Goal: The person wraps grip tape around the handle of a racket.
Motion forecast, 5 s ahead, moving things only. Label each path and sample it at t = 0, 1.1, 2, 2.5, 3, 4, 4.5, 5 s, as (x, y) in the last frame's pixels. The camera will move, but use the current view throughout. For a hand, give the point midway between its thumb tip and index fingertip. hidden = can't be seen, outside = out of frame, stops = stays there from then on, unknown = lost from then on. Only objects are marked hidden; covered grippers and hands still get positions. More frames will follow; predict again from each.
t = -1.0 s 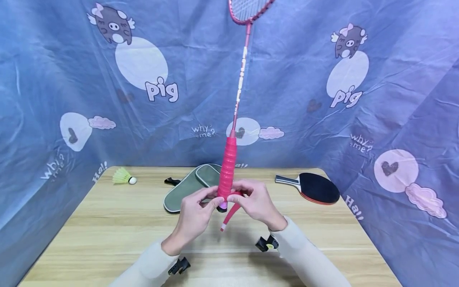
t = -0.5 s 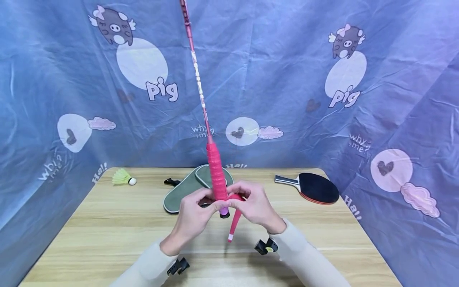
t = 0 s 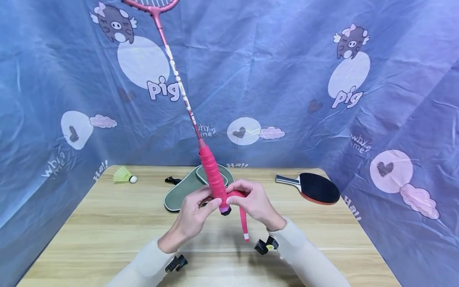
pink badminton racket: (180, 84) (187, 85) (194, 85) (206, 79) (194, 83) (193, 84) (181, 81) (169, 89)
left hand: (225, 199) (224, 200) (221, 194) (226, 197) (225, 197) (227, 198) (226, 196) (222, 190)

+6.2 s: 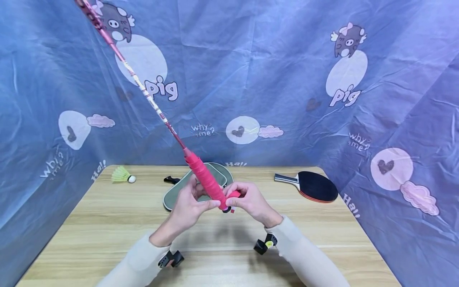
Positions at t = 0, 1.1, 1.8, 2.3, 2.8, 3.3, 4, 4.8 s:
pink badminton racket: (146, 92) (200, 83) (224, 75) (231, 75) (223, 77) (218, 76) (204, 79) (179, 83)
pink grip tape: (207, 180) (217, 171) (221, 170) (224, 170) (222, 168) (223, 167) (217, 172) (213, 174)
left hand: (219, 191) (224, 187) (222, 186) (223, 186) (225, 187) (228, 188) (227, 195) (231, 199)

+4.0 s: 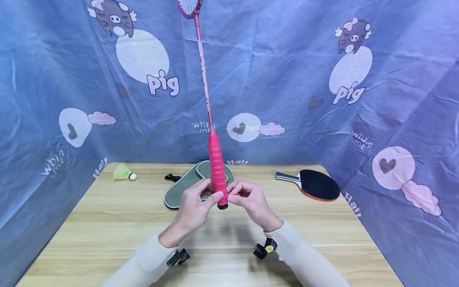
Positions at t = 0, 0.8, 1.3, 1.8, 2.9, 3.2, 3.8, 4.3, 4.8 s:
pink badminton racket: (204, 76) (179, 80) (180, 79) (203, 74) (246, 72) (292, 81) (274, 79) (270, 73) (225, 65)
pink grip tape: (217, 168) (213, 171) (213, 171) (219, 166) (228, 166) (239, 167) (238, 164) (235, 167) (224, 162)

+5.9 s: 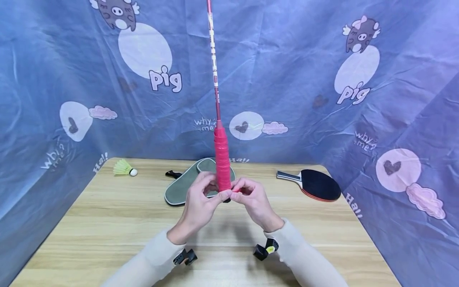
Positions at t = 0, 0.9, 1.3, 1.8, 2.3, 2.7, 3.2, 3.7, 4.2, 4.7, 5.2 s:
pink badminton racket: (214, 64) (211, 67) (207, 66) (244, 67) (300, 80) (305, 100) (322, 137) (308, 153) (278, 177) (237, 178) (225, 196)
pink grip tape: (222, 160) (223, 162) (223, 163) (229, 163) (239, 171) (242, 177) (237, 182) (223, 191) (202, 202) (167, 207) (154, 220)
left hand: (232, 187) (231, 184) (233, 187) (231, 188) (230, 194) (231, 199) (222, 194) (206, 202) (185, 211) (149, 218) (135, 230)
right hand: (234, 196) (235, 192) (235, 195) (233, 196) (234, 190) (243, 183) (238, 188) (264, 175) (306, 171) (355, 173) (359, 178)

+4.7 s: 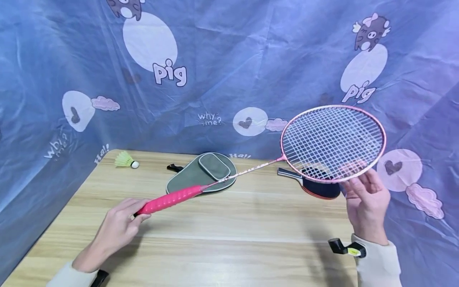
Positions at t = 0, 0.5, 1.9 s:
pink badminton racket: (242, 173) (229, 190) (225, 223)
pink grip tape: (171, 200) (157, 213) (158, 227)
left hand: (153, 210) (138, 222) (140, 232)
right hand: (361, 170) (363, 175) (327, 231)

